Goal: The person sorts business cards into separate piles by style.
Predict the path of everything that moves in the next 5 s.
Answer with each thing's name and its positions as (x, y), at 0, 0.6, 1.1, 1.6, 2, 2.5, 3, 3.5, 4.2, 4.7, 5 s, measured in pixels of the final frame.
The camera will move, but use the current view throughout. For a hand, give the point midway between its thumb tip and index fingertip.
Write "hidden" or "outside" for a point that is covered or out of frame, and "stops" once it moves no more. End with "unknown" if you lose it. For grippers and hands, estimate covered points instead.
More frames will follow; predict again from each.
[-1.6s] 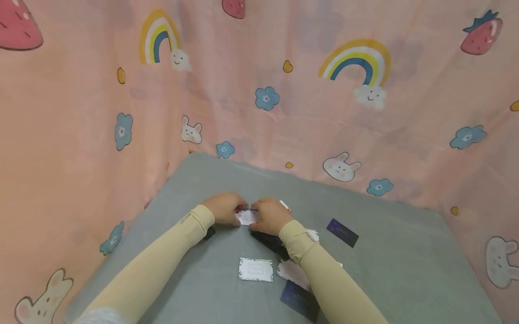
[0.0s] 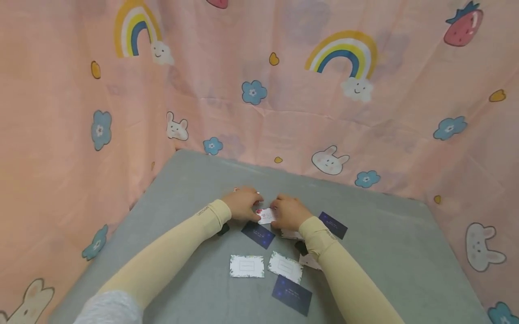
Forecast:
white business card with red flowers: (266, 216) (272, 219) (254, 202) (244, 196) (245, 196) (245, 197) (243, 197) (243, 197) (243, 197) hidden hidden
white business card with red flowers: (309, 261) (309, 261) (309, 261) (309, 261) (309, 260) (308, 259) (308, 259) (330, 268) (263, 214) (243, 199) (244, 198)
left hand: (268, 209) (274, 219) (260, 203) (251, 194) (250, 197) (251, 197) (304, 247) (318, 261) (268, 211) (248, 194) (251, 196)
right hand: (278, 216) (282, 218) (268, 203) (260, 198) (259, 197) (261, 198) (318, 248) (331, 262) (277, 212) (262, 197) (260, 198)

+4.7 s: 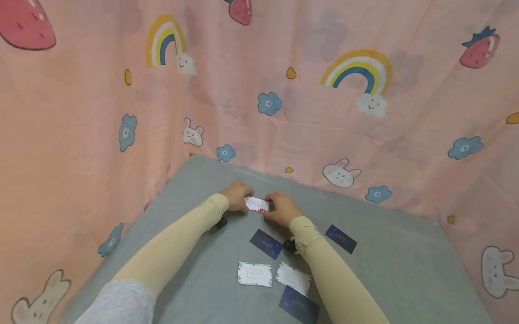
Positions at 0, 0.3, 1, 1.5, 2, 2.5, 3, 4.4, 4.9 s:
navy blue business card: (266, 244) (266, 244) (268, 242) (273, 236) (292, 214) (290, 212) (290, 214) hidden hidden
navy blue business card: (299, 306) (299, 306) (299, 306) (299, 306) (299, 306) (299, 306) (298, 303) (291, 216) (290, 214)
left hand: (259, 201) (261, 203) (271, 232) (276, 235) (293, 213) (292, 211) (300, 283) (295, 215) (293, 213)
right hand: (273, 205) (271, 206) (281, 235) (285, 237) (302, 214) (301, 214) (311, 280) (303, 218) (299, 214)

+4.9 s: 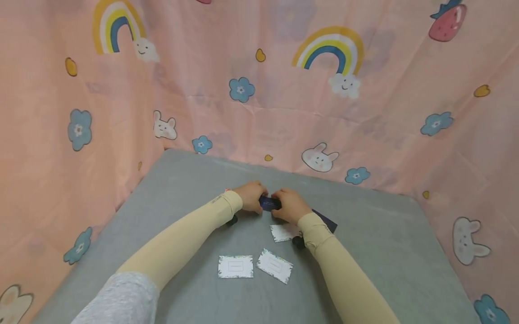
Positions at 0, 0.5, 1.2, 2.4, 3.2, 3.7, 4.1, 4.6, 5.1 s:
navy blue business card: (327, 221) (327, 221) (322, 221) (278, 203) (268, 202) stops
white business card with green leafy border: (283, 232) (283, 232) (283, 232) (283, 232) (283, 232) (280, 229) (288, 232) (301, 214) (301, 212)
left hand: (273, 202) (271, 204) (317, 215) (280, 200) (270, 203) (284, 223) (286, 232) (300, 213) (302, 210)
right hand: (279, 203) (277, 204) (337, 222) (290, 204) (280, 203) (292, 216) (299, 231) (312, 214) (313, 212)

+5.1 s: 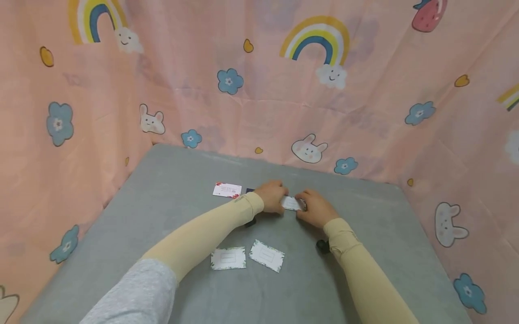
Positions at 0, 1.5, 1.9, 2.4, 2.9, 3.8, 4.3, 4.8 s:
white business card with green leafy border: (228, 258) (229, 258) (230, 259) (284, 215) (294, 204) stops
white business card with green leafy border: (267, 256) (267, 256) (267, 256) (267, 256) (267, 256) (267, 256) (266, 257) (278, 238)
left hand: (292, 202) (227, 259) (228, 260) (286, 216) (295, 203) (293, 208) (267, 252) (279, 235)
right hand: (303, 204) (240, 259) (243, 258) (293, 216) (306, 204) (304, 207) (280, 260) (292, 239)

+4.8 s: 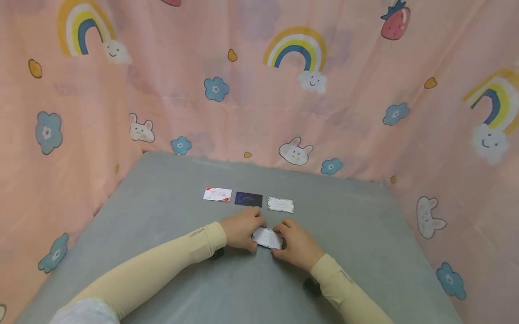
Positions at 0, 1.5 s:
white business card with green leafy border: (268, 238) (281, 205)
left hand: (268, 235) (283, 204)
right hand: (281, 239) (292, 206)

